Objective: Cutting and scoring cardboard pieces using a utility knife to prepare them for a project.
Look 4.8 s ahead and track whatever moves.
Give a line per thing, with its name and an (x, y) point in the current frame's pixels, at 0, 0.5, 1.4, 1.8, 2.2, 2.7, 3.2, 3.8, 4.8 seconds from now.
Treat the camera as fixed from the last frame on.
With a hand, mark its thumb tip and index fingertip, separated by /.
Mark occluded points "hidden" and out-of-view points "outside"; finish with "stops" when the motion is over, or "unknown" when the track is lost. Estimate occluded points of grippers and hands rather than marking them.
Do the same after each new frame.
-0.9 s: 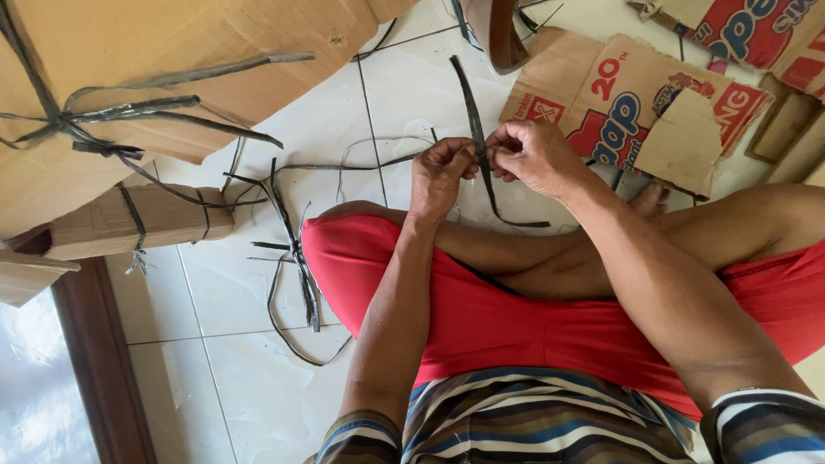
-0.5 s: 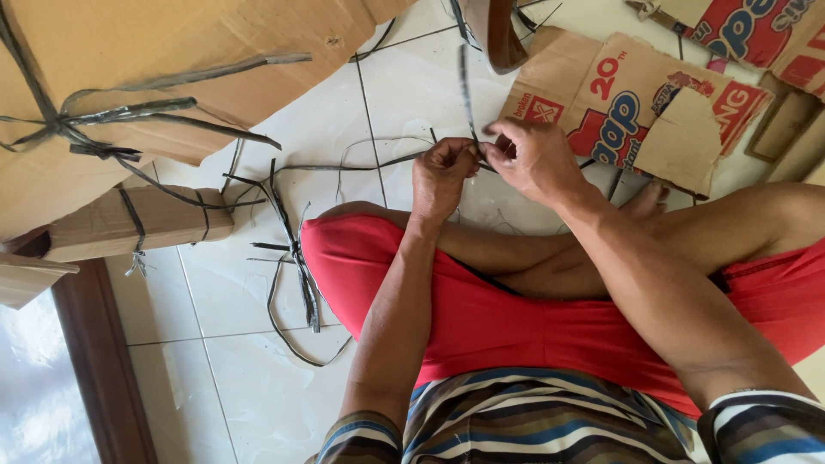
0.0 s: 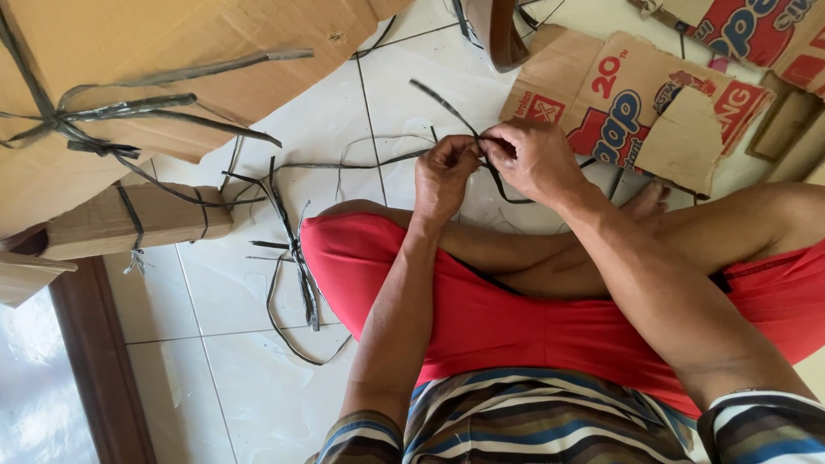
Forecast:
black plastic string: (482, 151) (484, 151) (481, 151) (449, 143) (425, 156) (440, 153) (462, 156) (482, 165) (451, 148)
torn cardboard piece with red and blue '20' print: (632, 111) (632, 111) (632, 111) (632, 111) (632, 111) (625, 111) (608, 111) (553, 32) outside
left hand: (475, 150)/(479, 147) (470, 150)/(476, 146) (473, 153)/(476, 154) (409, 138)/(410, 137) (351, 144)/(354, 161) (410, 139)/(407, 137) (455, 153)/(465, 131) (480, 105)/(477, 119) (436, 17)/(443, 27)
right hand: (485, 140)/(483, 137) (488, 143)/(485, 139) (489, 150)/(487, 144) (532, 111)/(531, 110) (524, 180)/(524, 188) (682, 93)/(714, 63) (693, 77)/(664, 57) outside (455, 29)/outside

